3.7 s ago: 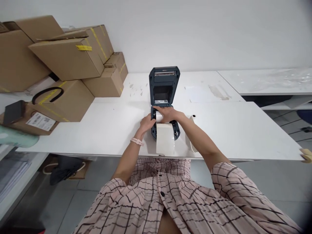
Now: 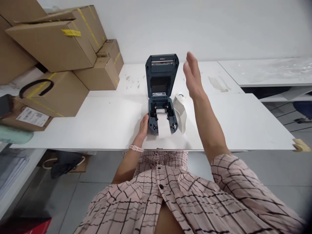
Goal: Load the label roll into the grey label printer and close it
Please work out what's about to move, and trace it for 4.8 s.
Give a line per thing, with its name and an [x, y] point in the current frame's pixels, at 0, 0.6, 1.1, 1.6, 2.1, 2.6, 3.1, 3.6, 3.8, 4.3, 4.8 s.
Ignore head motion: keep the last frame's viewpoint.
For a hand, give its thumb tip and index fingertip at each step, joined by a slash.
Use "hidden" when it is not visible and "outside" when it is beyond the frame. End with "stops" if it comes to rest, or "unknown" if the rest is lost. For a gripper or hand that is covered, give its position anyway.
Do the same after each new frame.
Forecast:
grey label printer: [161, 101] [162, 113] [163, 111] [163, 112] [164, 112] [165, 111] [163, 100] stops
small narrow label roll: [161, 112] [161, 112] [161, 112] [161, 112] [161, 112] [161, 112] [161, 112] [160, 111] [160, 113] [206, 106] [199, 108]
left hand: [147, 114]/[152, 113] [146, 113]/[145, 111] [156, 117]/[153, 112] [165, 133]/[166, 143] [161, 136]/[159, 144] [153, 124]/[148, 114] [156, 111]/[149, 100] [154, 113]/[146, 101] [152, 114]/[146, 101] stops
right hand: [184, 64]/[184, 52] [170, 112]/[172, 103] [171, 118]/[176, 109] [171, 118]/[175, 108] [163, 124]/[164, 111] [176, 122]/[177, 111] [176, 72]/[185, 54] [159, 111]/[158, 112] [156, 115]/[156, 115] [204, 110]/[201, 101] [202, 106]/[201, 97]

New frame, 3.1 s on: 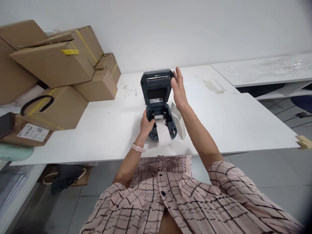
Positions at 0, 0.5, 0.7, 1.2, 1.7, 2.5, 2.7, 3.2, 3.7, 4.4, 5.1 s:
grey label printer: [159, 107] [159, 106] [158, 106] [159, 106] [159, 106] [159, 106] [159, 104] [159, 105] [158, 107] [160, 111] [161, 119]
wide white label roll: [174, 108] [174, 108] [174, 108] [174, 108] [174, 108] [166, 103] [157, 113] [158, 116] stops
small narrow label roll: [159, 117] [158, 118] [158, 119] [202, 110] [196, 112] stops
left hand: [154, 118]/[146, 108] [153, 120]/[144, 109] [151, 121]/[144, 108] [151, 120]/[144, 110] [150, 120]/[145, 109] [150, 121]/[145, 109] [150, 122]/[145, 109] [150, 121]/[145, 109] [156, 119]/[151, 111] [165, 144]/[167, 144] [157, 129]/[147, 121]
right hand: [169, 81]/[176, 64] [157, 117]/[157, 119] [155, 121]/[155, 121] [201, 114]/[197, 106] [199, 109]/[197, 101] [173, 108]/[169, 102] [162, 119]/[156, 110] [157, 124]/[152, 115] [168, 62]/[163, 56] [181, 94]/[167, 89] [170, 124]/[175, 112]

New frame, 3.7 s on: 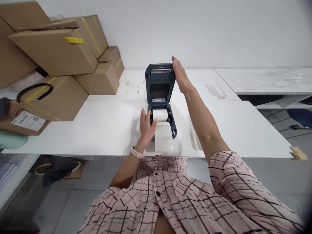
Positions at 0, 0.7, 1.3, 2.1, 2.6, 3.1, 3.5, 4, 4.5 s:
grey label printer: [160, 105] [163, 110] [163, 118] [162, 119] [163, 117] [163, 118] [163, 110] [161, 104] [162, 104]
left hand: [158, 118]/[153, 109] [165, 143]/[167, 144] [158, 127]/[148, 119] [166, 143]/[161, 148] [146, 132]/[145, 130] [149, 132]/[146, 123] [146, 114]/[146, 105] [152, 120]/[150, 111] [152, 119]/[150, 112]
right hand: [176, 61]/[171, 54] [187, 94]/[172, 88] [171, 124]/[176, 113] [172, 124]/[175, 114] [162, 130]/[160, 125] [179, 131]/[177, 122] [183, 112]/[181, 100] [170, 74]/[179, 58] [158, 121]/[151, 105]

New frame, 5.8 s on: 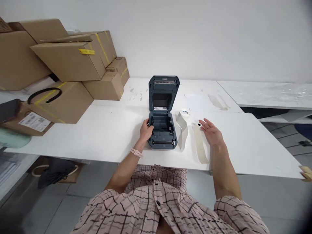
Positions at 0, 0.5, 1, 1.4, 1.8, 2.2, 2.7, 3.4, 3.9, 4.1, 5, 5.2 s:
grey label printer: [162, 114] [162, 113] [163, 113] [162, 113] [163, 114] [163, 115] [163, 127] stops
small narrow label roll: [199, 126] [180, 120] [160, 126] [161, 126] [161, 125] [161, 125] hidden hidden hidden hidden hidden hidden
left hand: [152, 127]/[151, 119] [152, 127]/[151, 119] [153, 127]/[152, 119] [157, 126]/[152, 118] [160, 126]/[154, 117] [159, 126]/[151, 118] [150, 129]/[144, 123] [157, 149]/[148, 141] [165, 151]/[159, 160] [162, 152]/[158, 160] [149, 142]/[147, 133] [147, 140]/[147, 130]
right hand: [207, 127]/[204, 119] [178, 127]/[172, 117] [160, 129]/[156, 124] [165, 141]/[158, 138] [172, 129]/[167, 119] [180, 76]/[171, 74] unknown

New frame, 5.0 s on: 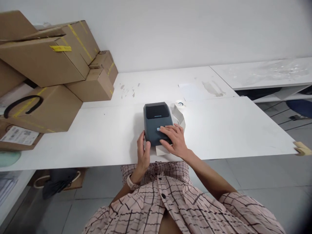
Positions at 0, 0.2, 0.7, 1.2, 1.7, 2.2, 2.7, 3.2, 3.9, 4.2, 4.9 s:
grey label printer: [158, 124] [159, 123] [157, 111] [157, 109] [157, 109] [157, 110] [157, 110] [157, 110] [156, 109] [157, 109] [157, 112]
wide white label roll: [179, 107] [179, 107] [179, 107] [179, 107] [179, 107] [179, 107] [181, 108] [171, 113] [155, 122] stops
small narrow label roll: hidden hidden [157, 122] [156, 123] [178, 123] [194, 115] stops
left hand: [146, 141]/[143, 132] [144, 141]/[143, 130] [152, 120]/[144, 110] [150, 124]/[144, 111] [148, 124]/[142, 112] [148, 124]/[141, 113] [149, 124]/[141, 112] [150, 124]/[142, 112] [149, 125]/[144, 113] [150, 124]/[145, 113] [156, 134]/[146, 124]
right hand: [161, 141]/[159, 129] [173, 136]/[176, 123] [166, 95]/[170, 79] [157, 121]/[155, 123] [180, 128]/[171, 120] [193, 120]/[193, 113] [182, 112]/[179, 100] unknown

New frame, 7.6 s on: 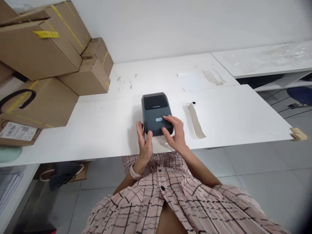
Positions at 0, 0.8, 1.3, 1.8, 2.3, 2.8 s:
grey label printer: [157, 114] [156, 102] [156, 100] [156, 99] [155, 101] [156, 101]
wide white label roll: [155, 112] [155, 112] [155, 112] [155, 112] [176, 95] [173, 100]
left hand: [149, 131]/[139, 121] [148, 111]/[139, 101] [147, 117]/[140, 105] stops
right hand: [163, 129]/[164, 119] [166, 87]/[173, 67] [152, 101]/[149, 83] [158, 118]/[144, 100] [176, 100]/[171, 83] [196, 100]/[192, 89]

